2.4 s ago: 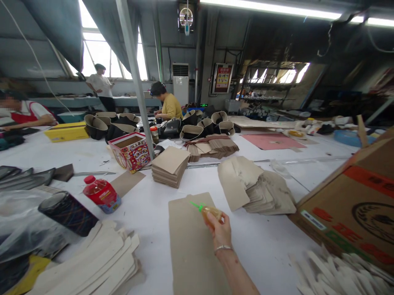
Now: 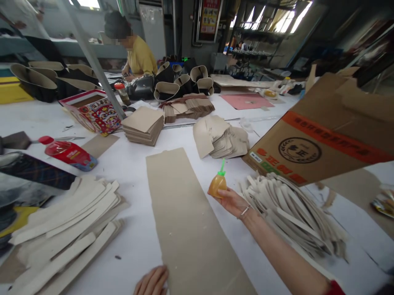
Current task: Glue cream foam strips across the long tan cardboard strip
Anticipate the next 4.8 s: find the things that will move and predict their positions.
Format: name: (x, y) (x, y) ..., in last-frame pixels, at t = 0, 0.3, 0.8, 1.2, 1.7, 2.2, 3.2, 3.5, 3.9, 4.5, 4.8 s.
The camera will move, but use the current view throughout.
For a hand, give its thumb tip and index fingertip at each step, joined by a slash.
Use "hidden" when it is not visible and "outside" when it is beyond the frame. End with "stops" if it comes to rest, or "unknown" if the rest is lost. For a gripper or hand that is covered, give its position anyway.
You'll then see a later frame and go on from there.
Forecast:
amber glue bottle with green nozzle: (217, 185) (225, 173) (220, 176) stops
small bunch of cream foam strips: hidden hidden hidden hidden hidden hidden (254, 209) (251, 206) (249, 203) (260, 202) (265, 262)
right hand: (218, 188)/(214, 183) (221, 180)/(225, 172) (226, 190)/(228, 181) outside/(268, 292) (287, 292)/(281, 286) (279, 241)/(273, 228) (268, 216)/(262, 216) (265, 210)/(258, 210) (254, 203)/(249, 205) (265, 215)/(257, 212) (295, 287)/(276, 276)

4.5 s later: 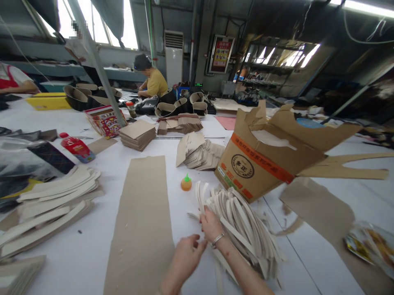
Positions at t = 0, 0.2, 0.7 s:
small bunch of cream foam strips: (203, 206) (182, 251) (170, 282)
left hand: (205, 240)/(202, 237) (191, 248)/(189, 243) (181, 275)/outside
right hand: (202, 217)/(198, 215) (195, 275)/(186, 264) (219, 244)/(220, 242)

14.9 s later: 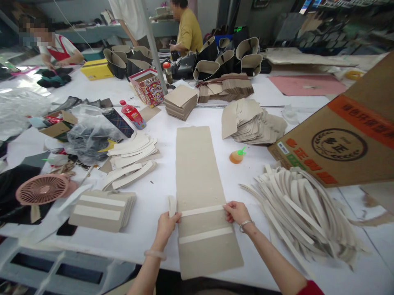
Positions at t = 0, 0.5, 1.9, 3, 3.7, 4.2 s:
small bunch of cream foam strips: (172, 207) (173, 207) (173, 208) (180, 210) (172, 190) (173, 189)
cream foam strip: hidden hidden hidden (192, 212) (199, 191) (200, 191)
left hand: (181, 213)/(178, 220) (181, 211)/(178, 221) (179, 213)/(177, 215) (188, 219)/(187, 222) (180, 193)/(178, 199) (179, 192)/(177, 200)
right hand: (224, 206)/(227, 210) (224, 205)/(227, 209) (229, 206)/(230, 207) (201, 206)/(204, 211) (218, 189)/(222, 192) (220, 188)/(222, 191)

